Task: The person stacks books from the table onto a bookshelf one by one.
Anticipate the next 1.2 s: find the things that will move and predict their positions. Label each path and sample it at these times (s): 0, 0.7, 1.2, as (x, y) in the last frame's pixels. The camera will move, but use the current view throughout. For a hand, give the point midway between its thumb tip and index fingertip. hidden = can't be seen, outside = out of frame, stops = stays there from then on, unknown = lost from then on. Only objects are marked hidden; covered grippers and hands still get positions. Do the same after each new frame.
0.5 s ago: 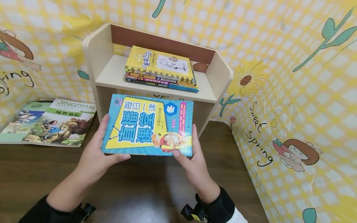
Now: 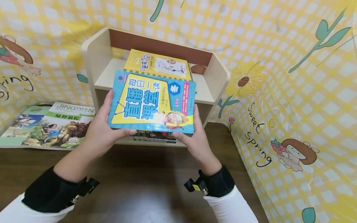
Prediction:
blue and yellow book: (153, 102) (157, 78) (156, 71)
left hand: (120, 108) (127, 80) (133, 74)
right hand: (179, 115) (180, 93) (179, 84)

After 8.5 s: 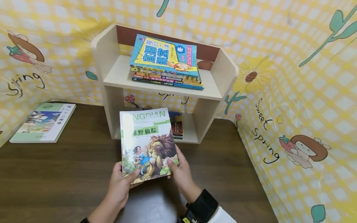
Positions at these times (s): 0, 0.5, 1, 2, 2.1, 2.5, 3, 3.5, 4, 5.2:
white and green book with lion cover: (148, 143) (150, 152) (147, 167) (153, 169) (152, 167) (151, 156) (148, 143) (151, 141) (157, 141) (158, 132)
left hand: (130, 165) (128, 163) (117, 159) (119, 161) (120, 161) (119, 157) (119, 150) (124, 147) (131, 146) (138, 136)
right hand: (165, 150) (169, 152) (172, 158) (177, 150) (178, 148) (178, 143) (173, 146) (172, 148) (175, 147) (174, 141)

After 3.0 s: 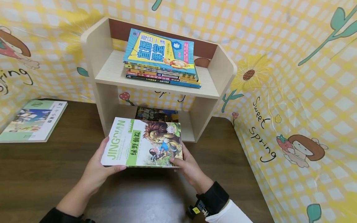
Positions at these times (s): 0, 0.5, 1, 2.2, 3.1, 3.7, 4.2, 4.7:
white and green book with lion cover: (143, 142) (147, 140) (153, 140) (154, 129) (157, 120) (159, 116) stops
left hand: (112, 150) (118, 147) (126, 145) (133, 135) (139, 126) (140, 122) (140, 122) (136, 123)
right hand: (169, 146) (168, 148) (171, 147) (170, 140) (171, 131) (170, 126) (170, 126) (173, 128)

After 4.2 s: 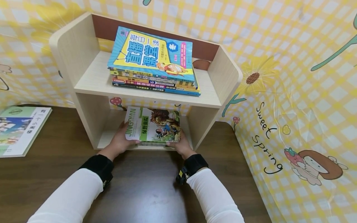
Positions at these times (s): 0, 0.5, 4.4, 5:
pale green book with sky illustration: (13, 130) (13, 130) hidden (52, 184)
right hand: (167, 134) (169, 137) (156, 194) (152, 187)

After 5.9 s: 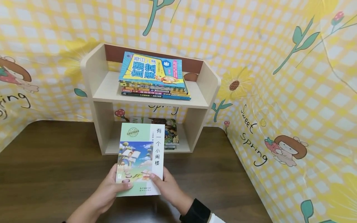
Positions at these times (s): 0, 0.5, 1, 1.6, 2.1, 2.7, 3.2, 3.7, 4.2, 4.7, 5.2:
pale green book with sky illustration: (141, 159) (147, 154) (146, 170) (146, 187) (147, 186) (148, 177) (146, 168) (145, 154) (146, 142) (150, 116) (152, 91)
left hand: (125, 173) (135, 170) (127, 167) (120, 172) (119, 177) (119, 173) (117, 170) (115, 160) (114, 148) (120, 119) (126, 92)
right hand: (147, 167) (157, 158) (159, 167) (160, 179) (160, 175) (166, 159) (173, 148) (175, 148) (173, 148) (177, 122) (177, 96)

